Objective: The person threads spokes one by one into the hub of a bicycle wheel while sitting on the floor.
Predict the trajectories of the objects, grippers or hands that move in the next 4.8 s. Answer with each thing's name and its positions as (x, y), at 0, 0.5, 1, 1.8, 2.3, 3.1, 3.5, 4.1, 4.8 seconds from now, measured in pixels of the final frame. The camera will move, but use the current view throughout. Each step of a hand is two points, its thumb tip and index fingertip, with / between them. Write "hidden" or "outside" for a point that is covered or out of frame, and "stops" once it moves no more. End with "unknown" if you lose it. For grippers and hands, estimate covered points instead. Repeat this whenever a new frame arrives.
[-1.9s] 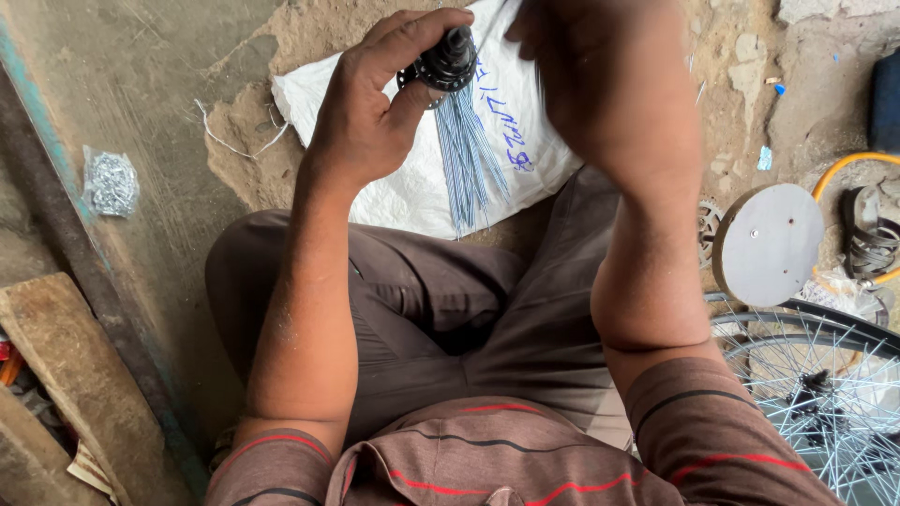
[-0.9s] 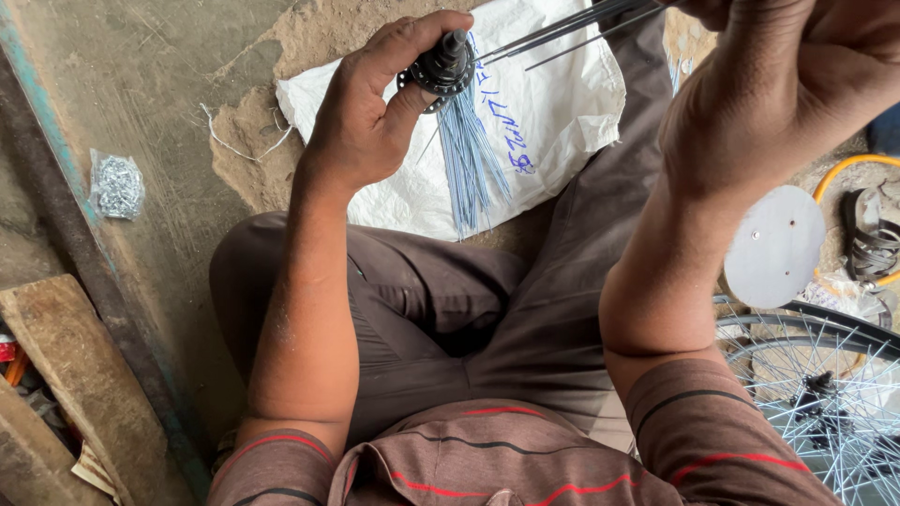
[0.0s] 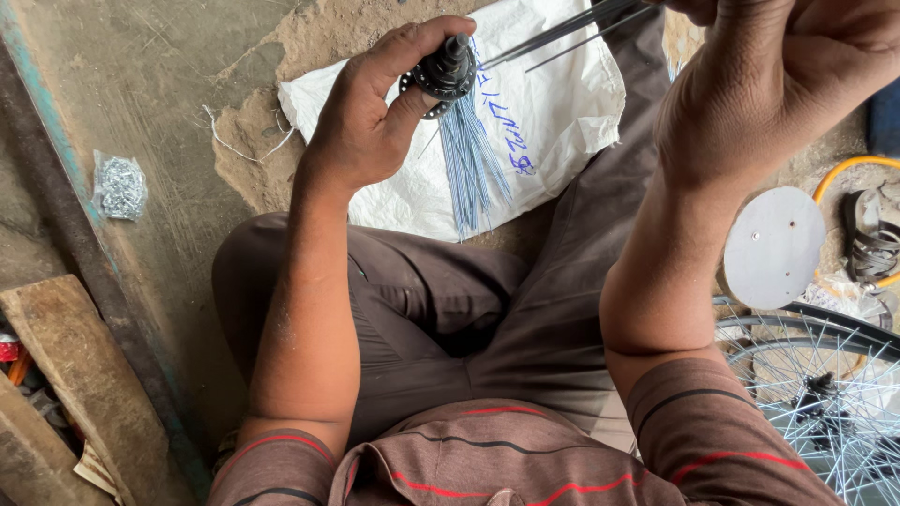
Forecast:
black bicycle wheel hub: (444, 73) (451, 81) (444, 77) (447, 82) (450, 90) (441, 91) (442, 93) (449, 104) (429, 84)
small bunch of steel spokes: (605, 13) (606, 18) (629, 29) (627, 26) (544, 28) (633, 57) (605, 56) (592, 64) (492, 56)
left hand: (452, 89)/(462, 39) (454, 93)/(477, 38) (451, 94)/(463, 42) (441, 92)/(463, 45) (451, 97)/(472, 54) (437, 91)/(456, 58) (434, 94)/(457, 64) (445, 102)/(471, 74) (426, 78)/(452, 35)
right hand: outside/(755, 11) outside (630, 21)/(623, 9) outside (561, 43)/(542, 46) outside outside outside/(623, 8) (498, 92)/(520, 92)

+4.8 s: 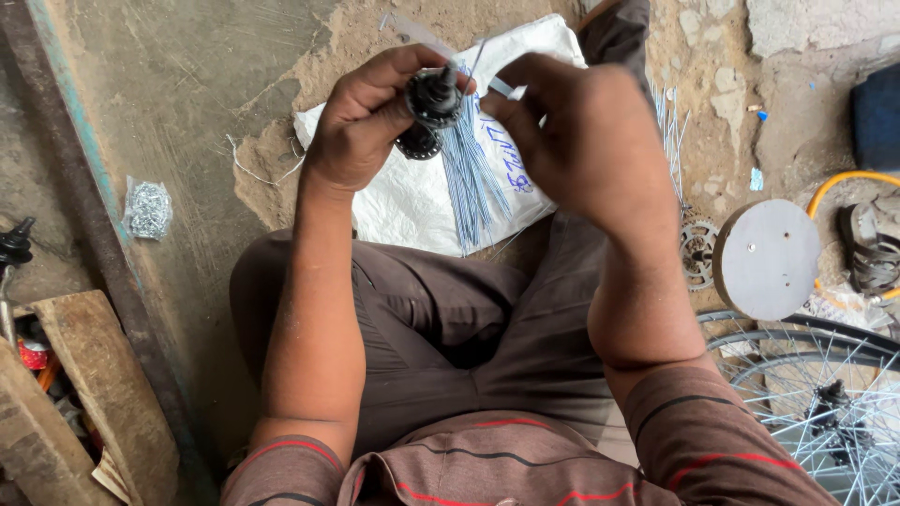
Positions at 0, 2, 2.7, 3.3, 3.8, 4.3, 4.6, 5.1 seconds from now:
black bicycle wheel hub: (429, 105) (457, 114) (456, 92) (468, 103) (477, 119) (464, 119) (466, 121) (445, 109)
single steel spoke: (536, 217) (536, 217) (536, 217) (536, 217) (536, 217) (536, 217) (526, 232) (529, 130)
left hand: (426, 100)/(449, 61) (465, 103)/(476, 88) (475, 83)/(479, 79) (477, 84)/(492, 70) (488, 105)/(507, 85) (456, 84)/(434, 120) (460, 87)/(446, 113) (462, 75)/(464, 77)
right hand: (492, 111)/(513, 111) (558, 43)/(549, 51) (655, 35)/(644, 36) (701, 42)/(700, 21) (674, 49)/(664, 39) (577, 143)/(573, 145) (540, 209)/(538, 215) (583, 123)/(597, 114)

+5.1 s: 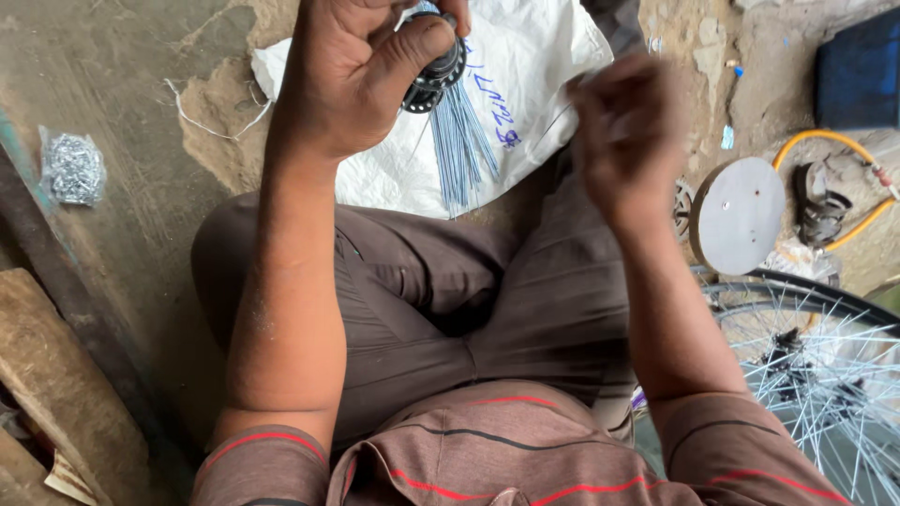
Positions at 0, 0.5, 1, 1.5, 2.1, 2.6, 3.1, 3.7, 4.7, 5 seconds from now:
black bicycle wheel hub: (435, 70) (446, 78) (441, 86) (421, 69) (394, 65) (400, 72) (420, 81) (406, 75) (417, 71) (414, 67)
single steel spoke: (565, 112) (601, 32) hidden hidden hidden hidden hidden hidden hidden hidden
few steel spokes: hidden hidden hidden hidden (575, 1) outside (606, 5) (509, 12) outside outside
left hand: (457, 27)/(458, 30) (465, 42)/(473, 31) (461, 49)/(477, 21) (435, 19)/(434, 28) (404, 9)/outside (413, 17)/outside (438, 36)/(436, 49) (420, 18)/(427, 20) (435, 17)/(442, 38) (425, 8)/(441, 29)
right hand: (583, 89)/(601, 80) outside outside (453, 105)/(473, 104) outside outside outside outside outside outside

